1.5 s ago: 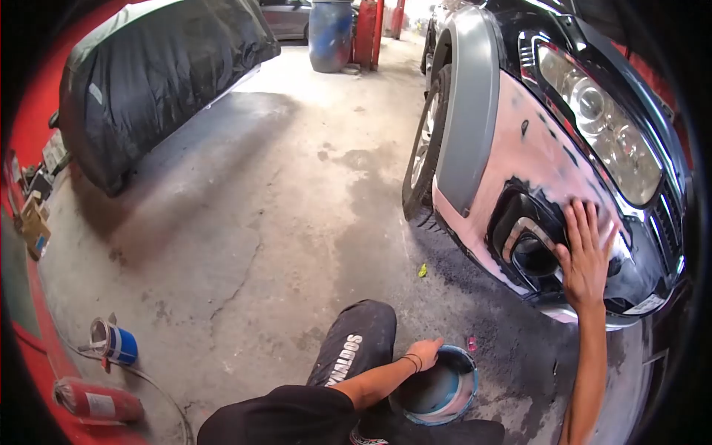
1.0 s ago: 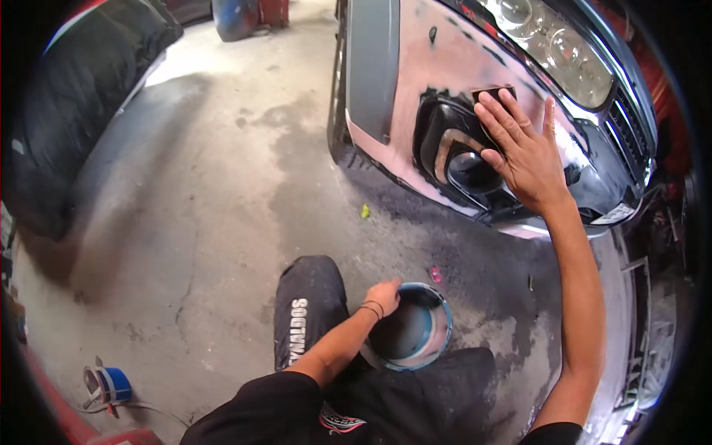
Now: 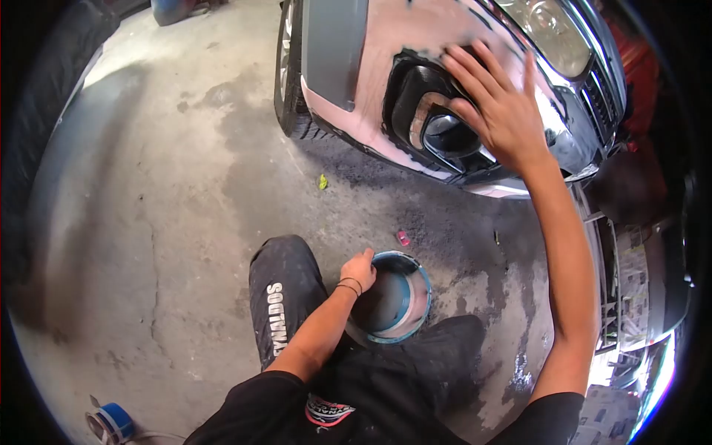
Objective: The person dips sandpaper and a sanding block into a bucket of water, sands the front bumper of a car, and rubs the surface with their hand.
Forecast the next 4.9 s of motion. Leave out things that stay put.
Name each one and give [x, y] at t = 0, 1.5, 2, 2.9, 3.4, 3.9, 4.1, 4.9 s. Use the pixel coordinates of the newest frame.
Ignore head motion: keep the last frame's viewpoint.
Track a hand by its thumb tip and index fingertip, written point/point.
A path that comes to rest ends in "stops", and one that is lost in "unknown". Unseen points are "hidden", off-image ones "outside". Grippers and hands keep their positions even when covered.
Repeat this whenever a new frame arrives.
black sandpaper sheet: [472, 60] hidden [397, 276] [491, 196] [557, 126] [552, 116] [550, 111] [541, 93]
left hand: [372, 268]/[370, 257] [372, 264]/[369, 255] [390, 265]/[386, 250] [564, 151]/[587, 141] [555, 134]/[572, 118] [557, 114]/[562, 100] [551, 107]/[560, 94] [531, 118]/[551, 99]
right hand: [457, 103]/[450, 62] [383, 287]/[385, 292] [402, 286]/[398, 286] [424, 268]/[418, 260] [419, 278]/[415, 266] [423, 275]/[420, 263] [426, 273]/[424, 261] [438, 271]/[437, 259]

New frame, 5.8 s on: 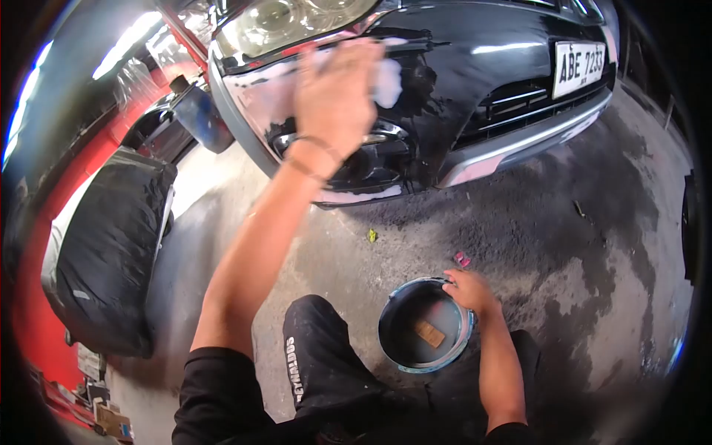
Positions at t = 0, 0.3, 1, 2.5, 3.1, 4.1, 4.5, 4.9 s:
black sandpaper sheet: hidden hidden [407, 58] [332, 88] hidden [326, 99] [321, 95] [340, 71]
left hand: [359, 83]/[375, 48] [391, 74]/[390, 38] [431, 98]/[443, 63] [330, 122]/[357, 98] [379, 125]/[407, 102] [331, 131]/[357, 110] [329, 129]/[347, 100] [360, 107]/[369, 73]
right hand: [446, 288]/[448, 272] [445, 288]/[446, 274] [441, 288]/[443, 276] [439, 298]/[444, 281] [435, 298]/[442, 291] [440, 297]/[444, 278] stops

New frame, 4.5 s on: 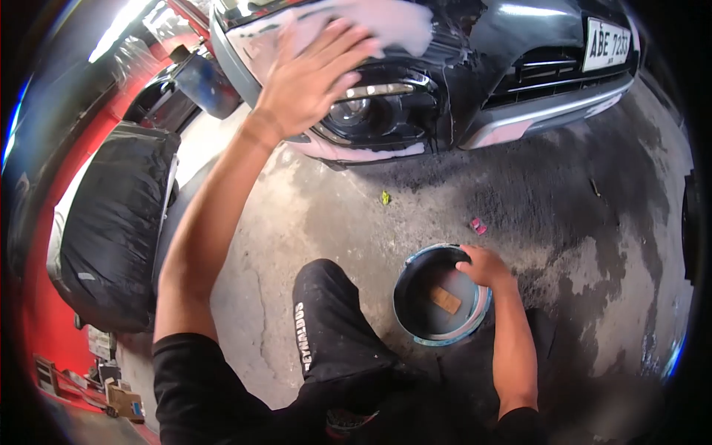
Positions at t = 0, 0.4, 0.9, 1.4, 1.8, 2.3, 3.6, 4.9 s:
black sandpaper sheet: [343, 39] [367, 13] [280, 44] [350, 141] [394, 211] [427, 270] [427, 277] [454, 279]
left hand: [352, 75]/[372, 44] [389, 51]/[399, 16] [300, 55]/[282, 29] [269, 33]/[251, 25] [259, 70]/[280, 60] [420, 262]/[423, 267] [399, 188]/[360, 157] [280, 99]/[266, 85]
right hand: [460, 267]/[465, 245] [461, 268]/[464, 246] [463, 266]/[466, 245] [463, 270]/[465, 248] [459, 259]/[461, 237] [439, 280]/[443, 259] [434, 279]/[437, 263] [456, 283]/[460, 265]

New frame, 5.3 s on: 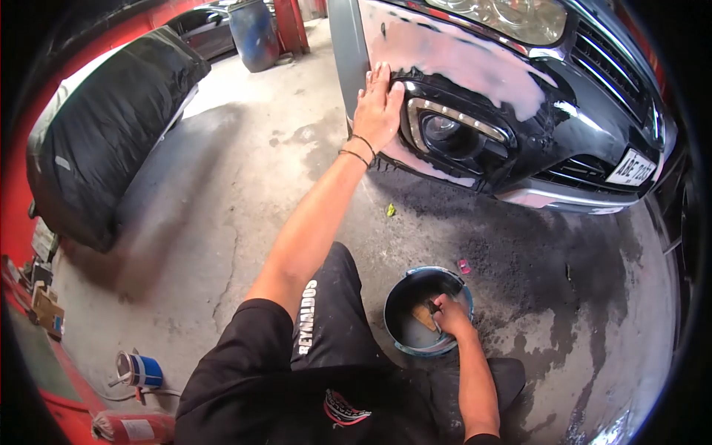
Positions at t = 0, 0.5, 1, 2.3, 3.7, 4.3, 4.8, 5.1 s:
black sandpaper sheet: [435, 309] [428, 318] [376, 196] hidden [381, 77] [378, 85] [380, 74] [378, 74]
left hand: [400, 88]/[385, 66] [406, 255]/[403, 244] [373, 191]/[381, 185] [397, 81]/[394, 61] [385, 93]/[381, 68] [387, 99]/[379, 72] [391, 93]/[380, 69] [390, 91]/[377, 68]
right hand: [436, 313]/[438, 305] [425, 312]/[428, 306] [418, 257]/[421, 253] [427, 261]/[434, 268] stops

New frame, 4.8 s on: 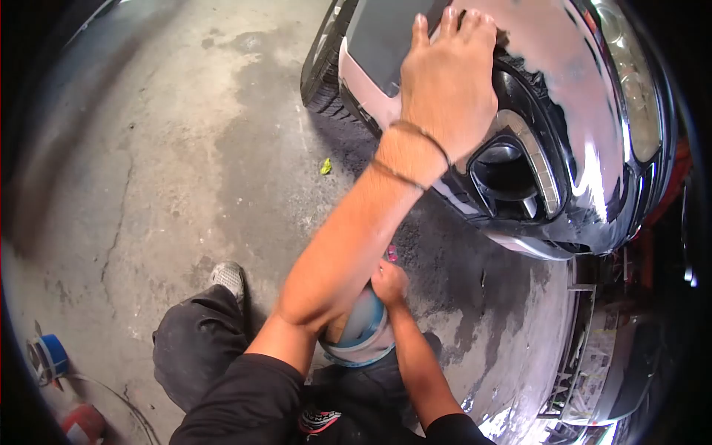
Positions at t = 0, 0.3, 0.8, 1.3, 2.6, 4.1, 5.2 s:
black sandpaper sheet: [481, 36] [481, 34] [481, 39] [478, 35] [504, 52] hidden hidden
left hand: [479, 73]/[487, 29] [481, 70]/[487, 26] [480, 72]/[484, 25] [480, 56]/[480, 20] [509, 73]/[519, 29] [431, 79]/[444, 22] [437, 120]/[459, 51]

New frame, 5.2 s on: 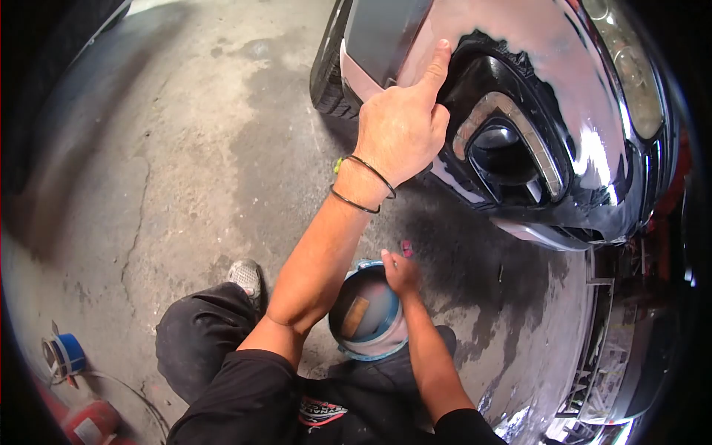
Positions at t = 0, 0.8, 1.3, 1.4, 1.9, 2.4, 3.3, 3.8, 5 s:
black sandpaper sheet: hidden hidden [440, 55] [440, 71] [448, 44] [451, 45] [457, 45] hidden [459, 36]
left hand: [431, 109]/[443, 41] [411, 111]/[433, 56] [439, 85]/[443, 40] [444, 100]/[446, 53] [462, 84]/[459, 38] [463, 60]/[463, 18] [463, 70]/[465, 28] [464, 72]/[463, 30] [471, 76]/[478, 26]

